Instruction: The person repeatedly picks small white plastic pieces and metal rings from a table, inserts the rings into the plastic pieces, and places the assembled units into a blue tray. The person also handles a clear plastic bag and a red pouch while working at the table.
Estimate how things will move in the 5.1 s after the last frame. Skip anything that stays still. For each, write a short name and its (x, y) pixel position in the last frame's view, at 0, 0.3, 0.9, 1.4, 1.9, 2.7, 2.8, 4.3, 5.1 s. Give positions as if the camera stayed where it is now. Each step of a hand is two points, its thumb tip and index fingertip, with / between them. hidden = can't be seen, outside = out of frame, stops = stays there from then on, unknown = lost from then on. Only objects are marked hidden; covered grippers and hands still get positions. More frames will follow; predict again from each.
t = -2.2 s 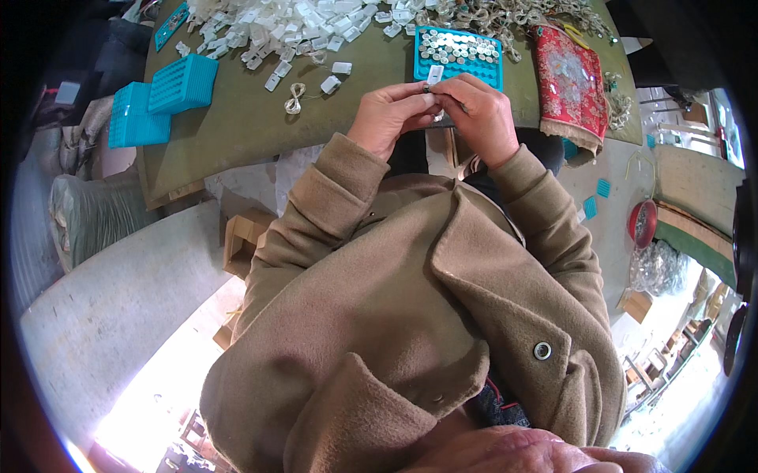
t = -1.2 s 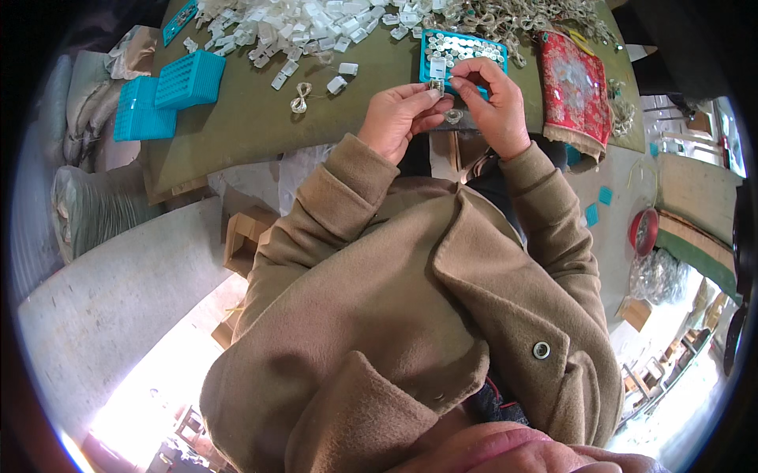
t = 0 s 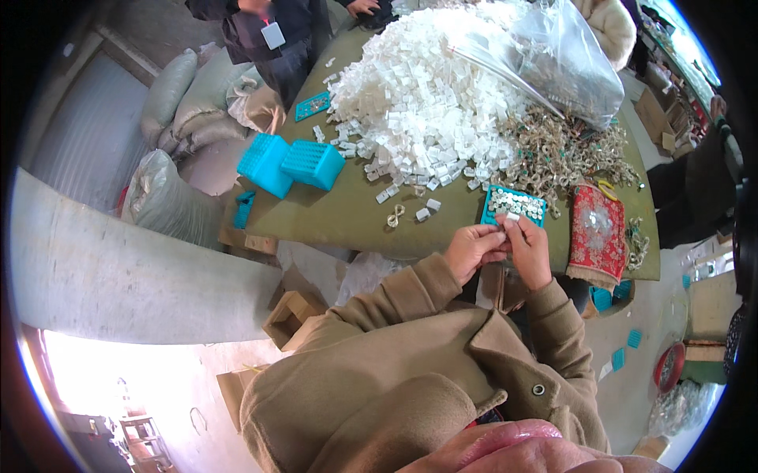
small white plastic battery case: (507, 226) (511, 227) (505, 240) (511, 252) (521, 259) (525, 263) (525, 262) (536, 244) (521, 243)
coiled LED wire bundle: (510, 256) (513, 258) (510, 256) (507, 272) (505, 287) (510, 289) (509, 288) (523, 273) (511, 270)
left hand: (498, 232)/(507, 233) (495, 229)/(503, 232) (493, 230)/(500, 237) (504, 249)/(512, 254) (516, 253)/(521, 261) (516, 256)/(525, 265) (515, 255)/(524, 265) (527, 236)/(539, 242) (517, 236)/(522, 246)
right hand: (507, 221)/(499, 221) (515, 221)/(500, 216) (502, 250)/(500, 227) (511, 271)/(517, 244) (598, 250)/(600, 248) (587, 245)/(588, 243) (587, 246)/(589, 243) (543, 245)/(542, 239) (528, 247)/(528, 242)

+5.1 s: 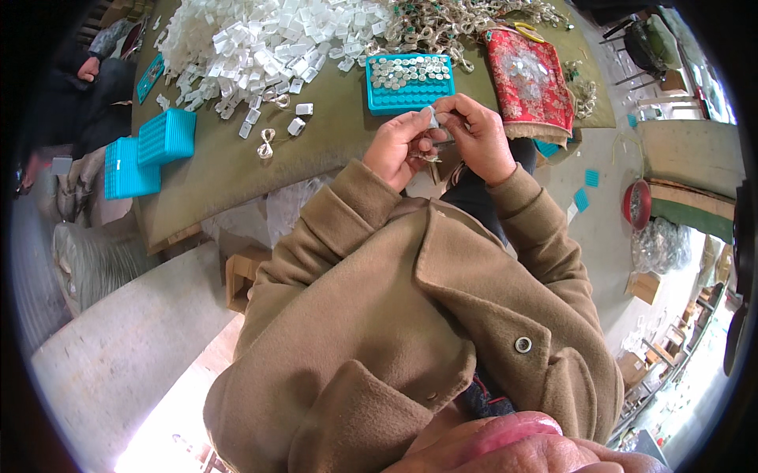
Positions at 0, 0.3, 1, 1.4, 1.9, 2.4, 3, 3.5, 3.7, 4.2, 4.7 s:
small white plastic battery case: (431, 117) (405, 100) (330, 105) (322, 106) stops
coiled LED wire bundle: (429, 156) (402, 150) (351, 141) (329, 139) (321, 138) (311, 137) stops
coiled LED wire bundle: hidden hidden hidden hidden hidden hidden (437, 62) (407, 126) (409, 119) (411, 111) (390, 129)
left hand: (423, 109)/(435, 119) (404, 104)/(404, 100) (334, 108)/(326, 89) (321, 116)/(318, 98) (371, 111)/(366, 89) (401, 111)/(403, 95) (432, 74)/(435, 59) (410, 102)/(411, 100) (407, 100)/(407, 98) (403, 105)/(408, 100) (304, 65)/(300, 59)
right hand: (443, 117)/(441, 112) (457, 84)/(450, 77) (452, 13)/(461, 16) (445, 13)/(448, 17) (438, 12)/(453, 13) (445, 19)/(448, 11) (436, 56)/(434, 47) (433, 95)/(424, 79) (426, 93)/(424, 82) (421, 90)/(423, 84) (411, 102)/(416, 100)

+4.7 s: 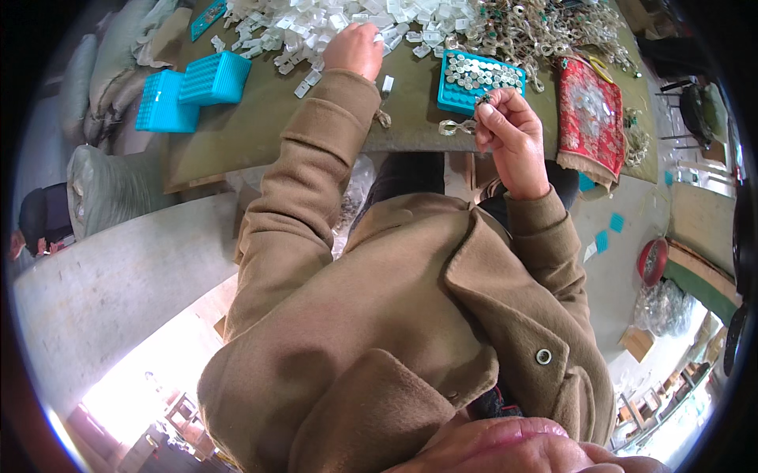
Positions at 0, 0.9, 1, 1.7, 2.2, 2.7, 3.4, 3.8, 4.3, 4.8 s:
small white plastic battery case: hidden (473, 102) (474, 98) (469, 87) (470, 84) (442, 80) (434, 94) (441, 103) (440, 92) (452, 97)
coiled LED wire bundle: (457, 127) (488, 141) (484, 141) (475, 149) (476, 146) (473, 138) (453, 131) (452, 138) (457, 131) (457, 139)
left hand: (377, 40)/(373, 33) (465, 103)/(470, 90) (470, 107)/(473, 90) (459, 97)/(465, 77) (463, 96)/(468, 88) (431, 82)/(447, 82) (426, 104)/(438, 103) (439, 116)/(449, 111) (437, 106)/(448, 103) (445, 114)/(451, 103)
right hand: (485, 107)/(490, 106) (486, 106)/(489, 105) (488, 107)/(489, 105) (480, 106)/(475, 109) (474, 109)/(473, 104) (471, 113)/(476, 106) (490, 92)/(493, 89) (481, 87)/(481, 82) (471, 94)/(473, 85) (456, 111)/(462, 102)

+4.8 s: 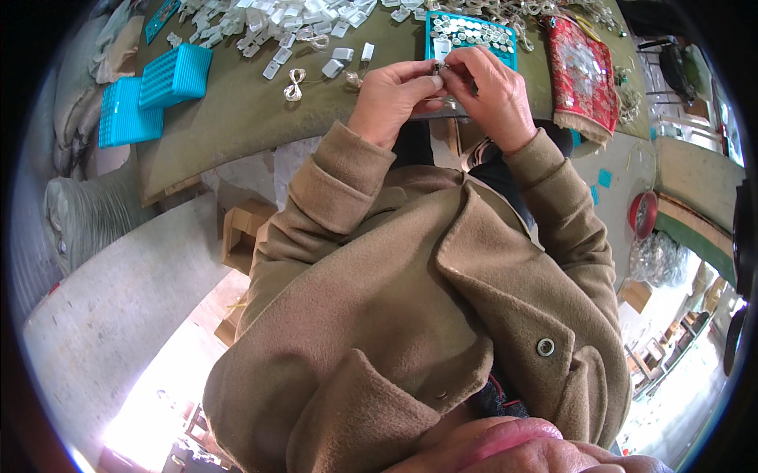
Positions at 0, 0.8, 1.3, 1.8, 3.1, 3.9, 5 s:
small white plastic battery case: (441, 59) (422, 58) (443, 59) (450, 69) (472, 87) (487, 117) (532, 107)
coiled LED wire bundle: (450, 104) (435, 101) (451, 105) hidden (483, 130) hidden (517, 146)
left hand: (435, 78)/(438, 66) (417, 65)/(427, 69) (437, 74)/(445, 69) (446, 84)/(446, 69) (449, 84)/(460, 86) (474, 105)/(483, 115) (516, 97)/(530, 110)
right hand: (447, 74)/(453, 64) (452, 46)/(450, 40) (457, 68)/(457, 57) (461, 78)/(461, 72) (477, 74)/(453, 68) (479, 128)/(481, 96) (593, 94)/(588, 89)

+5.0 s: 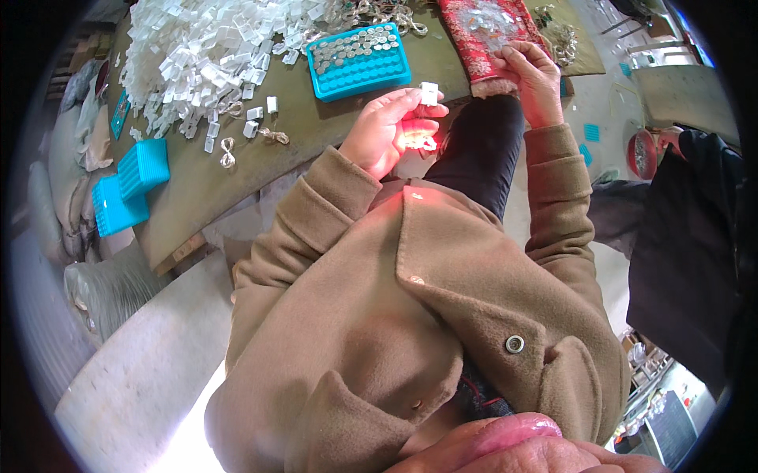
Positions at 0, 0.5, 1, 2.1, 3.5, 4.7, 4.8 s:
small white plastic battery case: (429, 93) (440, 80) (427, 85) (352, 83) (251, 116) stops
coiled LED wire bundle: (417, 141) (434, 130) (422, 135) hidden (231, 140) stops
coiled LED wire bundle: hidden hidden hidden hidden outside (365, 101) (360, 102)
left hand: (412, 89)/(437, 95) (423, 76)/(443, 78) (410, 77)/(430, 84) (348, 91)/(350, 86) (315, 85)/(325, 77) (360, 68)/(359, 70) (355, 68)/(355, 72)
right hand: (511, 48)/(505, 45) (493, 65)/(480, 51) (442, 83)/(442, 77) (378, 52)/(372, 48) outside (356, 51)/(356, 39) (357, 55)/(354, 41)

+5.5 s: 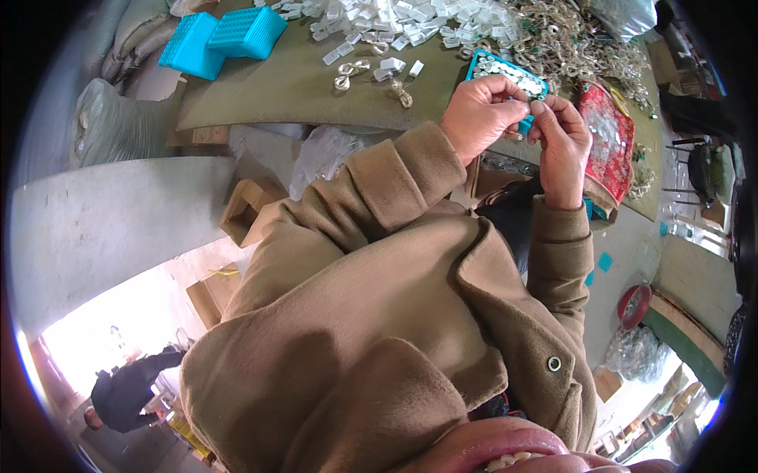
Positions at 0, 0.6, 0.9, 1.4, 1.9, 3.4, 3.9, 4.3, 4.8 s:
coiled LED wire bundle: (514, 134) (506, 103) (501, 102) (492, 118) (520, 129) (513, 135) (507, 139) hidden hidden
small white plastic battery case: hidden hidden hidden hidden (470, 79) (516, 84) (515, 85) (499, 91) (482, 77)
left hand: (527, 108)/(527, 106) (454, 17)/(446, 11) (444, 5)/outside (439, 29)/(432, 26) (490, 88)/(490, 81) (502, 94)/(512, 78) (498, 100)/(504, 84) (494, 93)/(500, 96) (473, 76)/(488, 82)
right hand: (537, 104)/(536, 104) (543, 91)/(545, 86) (531, 88)/(534, 87) (522, 93)/(523, 92) (532, 86)/(529, 87) (516, 107)/(511, 103) (513, 105)/(512, 104) (509, 118)/(508, 109) (511, 107)/(515, 102)

